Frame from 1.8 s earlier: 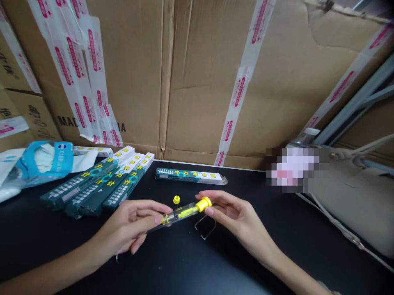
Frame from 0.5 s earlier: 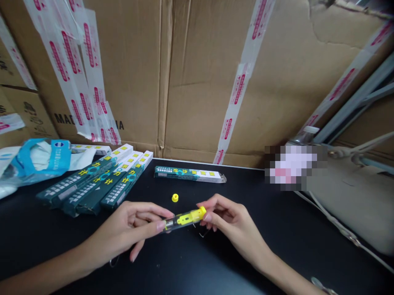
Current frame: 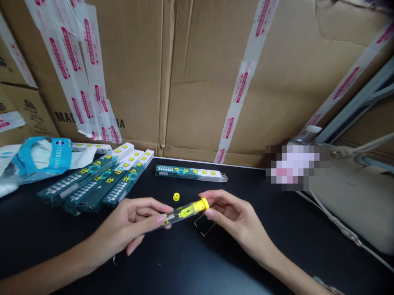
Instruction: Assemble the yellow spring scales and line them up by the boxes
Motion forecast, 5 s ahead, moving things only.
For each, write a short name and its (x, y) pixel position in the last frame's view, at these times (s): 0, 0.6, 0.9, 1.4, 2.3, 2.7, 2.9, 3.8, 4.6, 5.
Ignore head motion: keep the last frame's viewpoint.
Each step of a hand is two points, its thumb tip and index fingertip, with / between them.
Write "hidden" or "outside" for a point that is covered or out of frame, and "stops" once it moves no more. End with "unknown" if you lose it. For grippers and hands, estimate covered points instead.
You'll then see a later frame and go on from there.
clear and yellow spring scale: (166, 220) (165, 225) (165, 226) (167, 223) (166, 224) (166, 226) (166, 224) (166, 224) (165, 230) (164, 232)
left hand: (170, 215)/(171, 216) (170, 221)/(171, 221) (170, 221)/(172, 222) (168, 217)/(170, 223) (168, 220)/(171, 223) (168, 222)/(171, 223) (167, 218)/(171, 222) (167, 217)/(170, 221) (166, 230)/(170, 227) (166, 234)/(170, 228)
right hand: (203, 212)/(199, 200) (200, 221)/(198, 215) (199, 222)/(200, 220) (202, 218)/(201, 205) (202, 211)/(199, 205) (200, 214)/(200, 209) (201, 217)/(200, 205) (202, 215)/(198, 204) (197, 223)/(194, 212) (197, 212)/(190, 215)

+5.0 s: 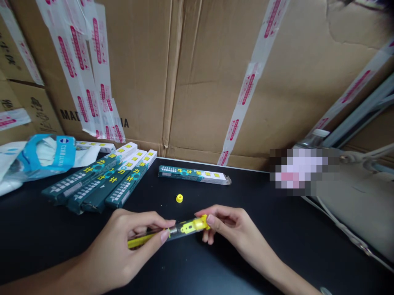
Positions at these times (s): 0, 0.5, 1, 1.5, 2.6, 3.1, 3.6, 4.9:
clear and yellow spring scale: (168, 234) (169, 225) (168, 227) (165, 226) (180, 213) (177, 210) (176, 212) (167, 213)
left hand: (170, 236)/(174, 230) (171, 222)/(174, 221) (172, 221)/(174, 222) (158, 194)/(164, 223) (164, 201)/(169, 207) (168, 207)/(166, 212) (169, 210)/(157, 220) (163, 204)/(154, 207)
right hand: (203, 216)/(194, 218) (205, 217)/(198, 205) (205, 214)/(197, 206) (204, 221)/(197, 207) (210, 211)/(205, 200) (220, 204)/(208, 186) (220, 206)/(209, 190) (207, 220)/(204, 207)

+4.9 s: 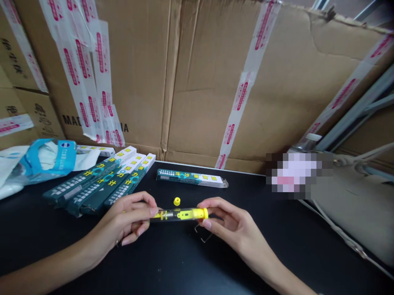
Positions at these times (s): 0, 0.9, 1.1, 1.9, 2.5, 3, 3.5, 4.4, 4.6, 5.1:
clear and yellow spring scale: (164, 216) (162, 222) (161, 226) (180, 229) (185, 228) (174, 207) (173, 208) (174, 210) stops
left hand: (161, 206)/(151, 210) (161, 212)/(155, 219) (160, 215)/(154, 222) (175, 216)/(158, 223) (177, 216)/(163, 222) (166, 201)/(153, 207) (166, 200)/(153, 207) (168, 203)/(155, 209) (170, 203)/(158, 212) (170, 203)/(159, 212)
right hand: (202, 221)/(200, 209) (197, 234)/(198, 217) (196, 235)/(197, 223) (222, 193)/(198, 175) (243, 178)/(213, 173) (215, 206)/(209, 190) (214, 201)/(208, 193) (209, 209)/(210, 197) (209, 208)/(207, 195) (209, 203)/(204, 196)

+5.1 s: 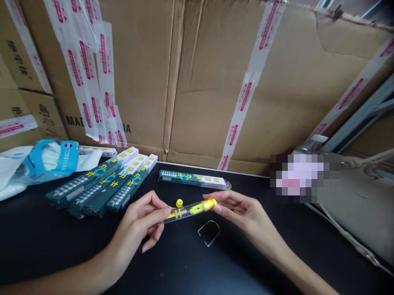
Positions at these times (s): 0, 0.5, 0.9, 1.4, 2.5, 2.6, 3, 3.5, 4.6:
clear and yellow spring scale: (177, 214) (180, 219) (178, 222) (173, 211) (173, 209) (174, 209) (175, 211) (177, 215) (188, 219)
small yellow knob: (179, 202) (179, 202) (179, 202) (179, 202) (218, 195) (217, 196) (216, 200) (219, 207) (224, 193)
left hand: (173, 206)/(161, 215) (178, 216)/(166, 227) (181, 215)/(165, 222) (171, 201)/(156, 209) (166, 199)/(153, 208) (167, 199)/(154, 207) (169, 200)/(154, 209) (171, 205)/(154, 209) (186, 230)/(181, 222)
right hand: (213, 206)/(208, 199) (212, 207)/(205, 202) (208, 212)/(204, 213) (211, 199)/(204, 194) (218, 197)/(213, 190) (217, 198)/(212, 191) (216, 200)/(211, 195) (215, 208)/(217, 216) (222, 196)/(208, 192)

